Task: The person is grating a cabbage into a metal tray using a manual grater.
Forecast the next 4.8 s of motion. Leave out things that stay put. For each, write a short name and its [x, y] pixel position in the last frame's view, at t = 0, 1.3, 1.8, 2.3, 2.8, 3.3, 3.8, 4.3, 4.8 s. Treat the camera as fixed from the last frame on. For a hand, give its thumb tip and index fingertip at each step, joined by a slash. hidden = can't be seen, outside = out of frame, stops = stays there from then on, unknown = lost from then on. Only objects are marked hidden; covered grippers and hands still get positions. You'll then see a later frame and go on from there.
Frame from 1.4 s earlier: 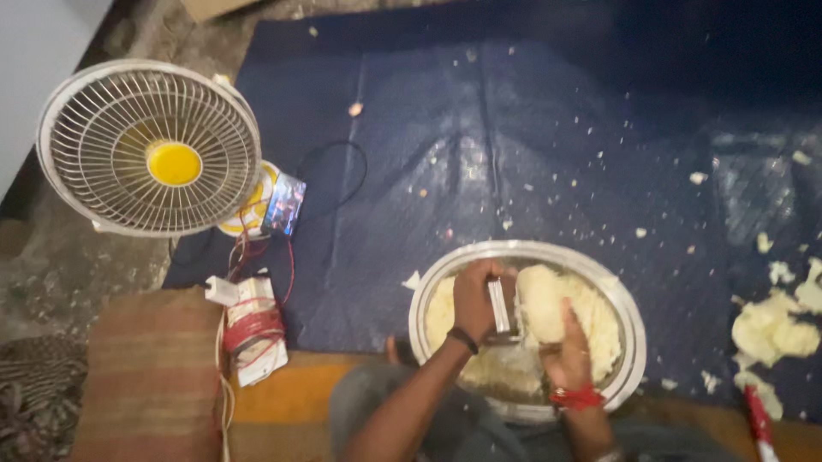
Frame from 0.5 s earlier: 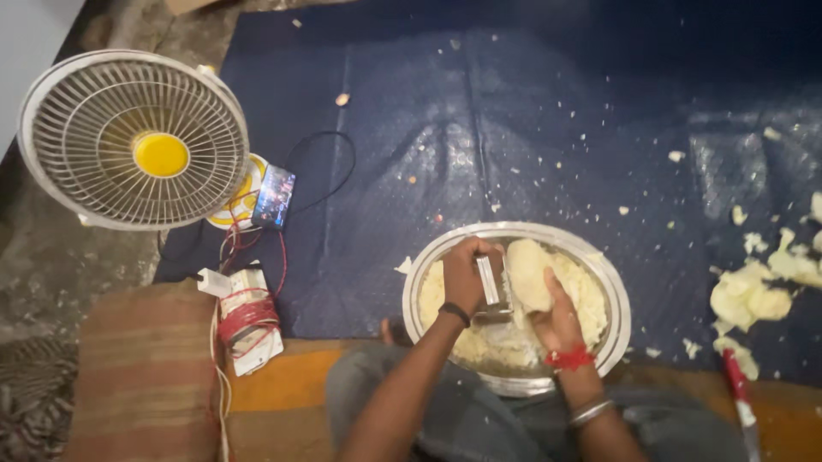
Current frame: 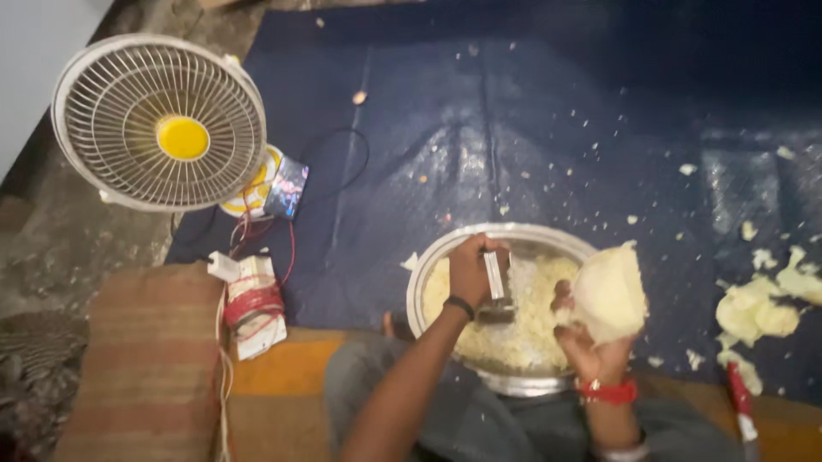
pale cabbage chunk: [609, 294] [568, 307] [529, 282] [546, 309] [640, 317] [565, 300] [562, 291] stops
metal box grater: [496, 282] [493, 300] [493, 300] [493, 300] [493, 300] [493, 300] [497, 297] stops
left hand: [504, 251]/[500, 255] [591, 331]/[551, 279] [534, 301]/[492, 258] [553, 332]/[514, 279] [649, 353]/[616, 280] [468, 279]/[466, 248] [510, 257]/[503, 266] stops
right hand: [644, 297]/[587, 269] [612, 299]/[589, 295] [591, 291]/[595, 301] [622, 301]/[615, 294] [665, 325]/[627, 286] [566, 302]/[570, 277] [558, 299]/[575, 272] [556, 298]/[563, 279] [542, 290]/[561, 269]

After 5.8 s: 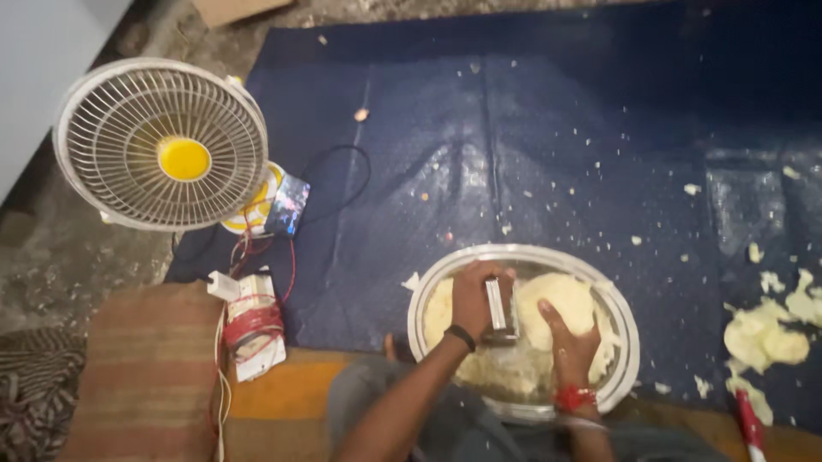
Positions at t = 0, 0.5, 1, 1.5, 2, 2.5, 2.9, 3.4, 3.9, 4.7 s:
pale cabbage chunk: [555, 308] [566, 330] [547, 293] [559, 308] [560, 317] [554, 310] [576, 312] [567, 308] [567, 333] [555, 315]
right hand: [543, 304]/[568, 287] [543, 293]/[556, 281] [531, 288]/[567, 270] [551, 305]/[558, 289] [562, 312]/[559, 295] [550, 303]/[554, 289] [593, 316]/[578, 293] [571, 317]/[585, 296] [562, 340]/[574, 321] [542, 323]/[580, 301]

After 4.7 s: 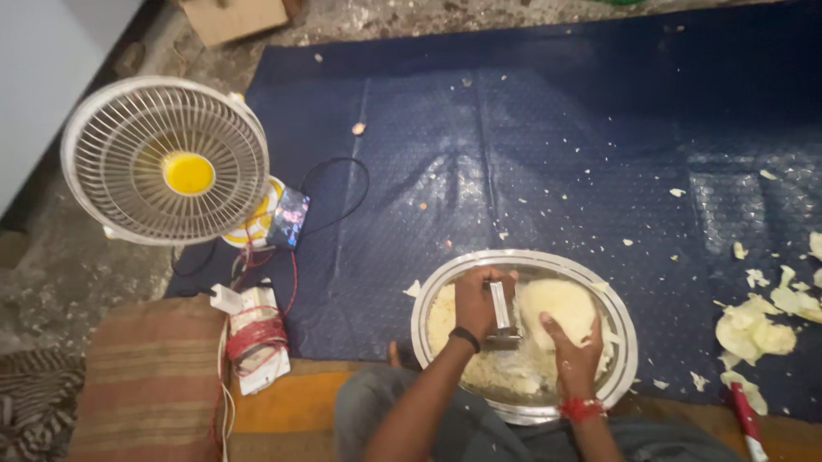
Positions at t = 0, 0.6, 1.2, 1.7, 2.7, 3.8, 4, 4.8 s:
right hand: [545, 319]/[581, 297] [563, 334]/[568, 313] [567, 326]/[565, 311] [552, 306]/[555, 300] [555, 320]/[584, 301] [539, 310]/[570, 288] [546, 315]/[581, 296] [547, 323]/[551, 311]

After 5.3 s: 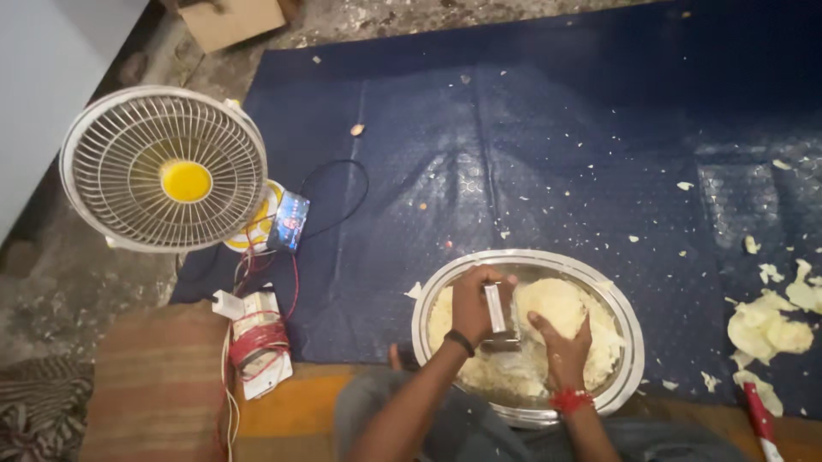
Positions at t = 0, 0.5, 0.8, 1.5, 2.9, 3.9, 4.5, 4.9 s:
metal box grater: [500, 314] [497, 312] [498, 312] [498, 314] [500, 310] [499, 309] [499, 297] [498, 304]
left hand: [515, 280]/[500, 288] [511, 275]/[499, 286] [511, 276]/[500, 284] [512, 279]/[500, 287] [514, 273]/[504, 281] [513, 277]/[501, 282] [514, 265]/[501, 269] [511, 277]/[499, 278]
right hand: [535, 312]/[555, 297] [550, 334]/[565, 303] [550, 329]/[565, 296] [536, 300]/[565, 285] [537, 312]/[572, 287] [538, 314]/[574, 282] [537, 311]/[571, 277] [537, 319]/[568, 290]

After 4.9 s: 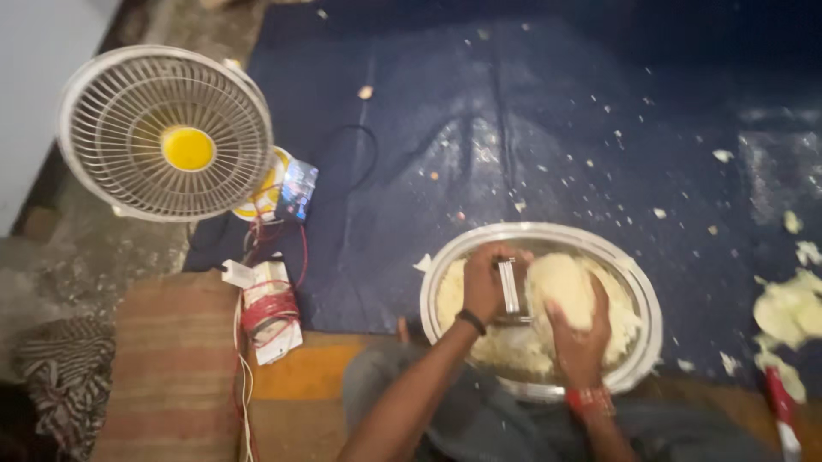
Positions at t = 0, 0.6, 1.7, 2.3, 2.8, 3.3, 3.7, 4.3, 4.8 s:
pale cabbage chunk: [560, 291] [553, 297] [557, 305] [553, 299] [566, 305] [564, 303] stops
right hand: [553, 306]/[586, 277] [548, 298]/[566, 270] [557, 322]/[565, 287] [557, 308]/[563, 279] [607, 298]/[576, 280] [557, 303]/[574, 281] [548, 305]/[570, 279] [562, 308]/[573, 282] [553, 304]/[563, 277]

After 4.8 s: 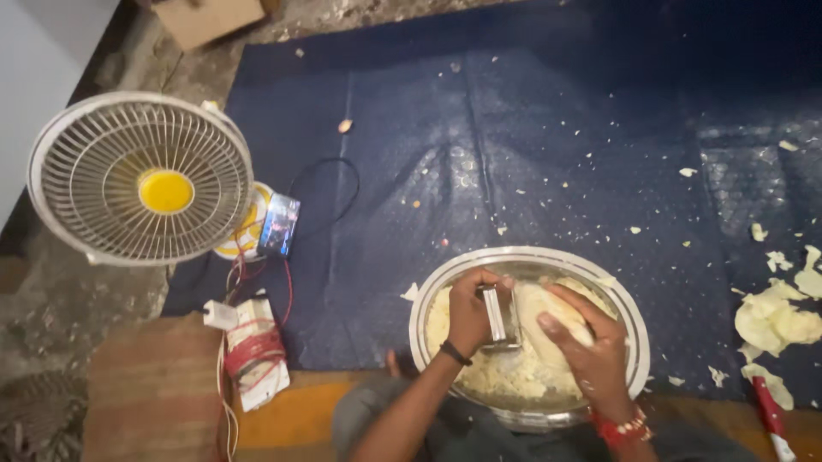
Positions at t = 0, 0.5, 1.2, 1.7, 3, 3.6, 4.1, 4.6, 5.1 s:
pale cabbage chunk: [550, 321] [557, 309] [556, 307] [547, 317] [550, 314] [548, 306] [534, 284] [550, 311] [554, 310]
right hand: [543, 322]/[551, 292] [548, 296]/[554, 276] [556, 287]/[559, 267] [546, 303]/[554, 278] [564, 292]/[566, 279] [548, 280]/[553, 269] [541, 271]/[552, 264] [556, 283]/[558, 275] [582, 278]/[562, 275]

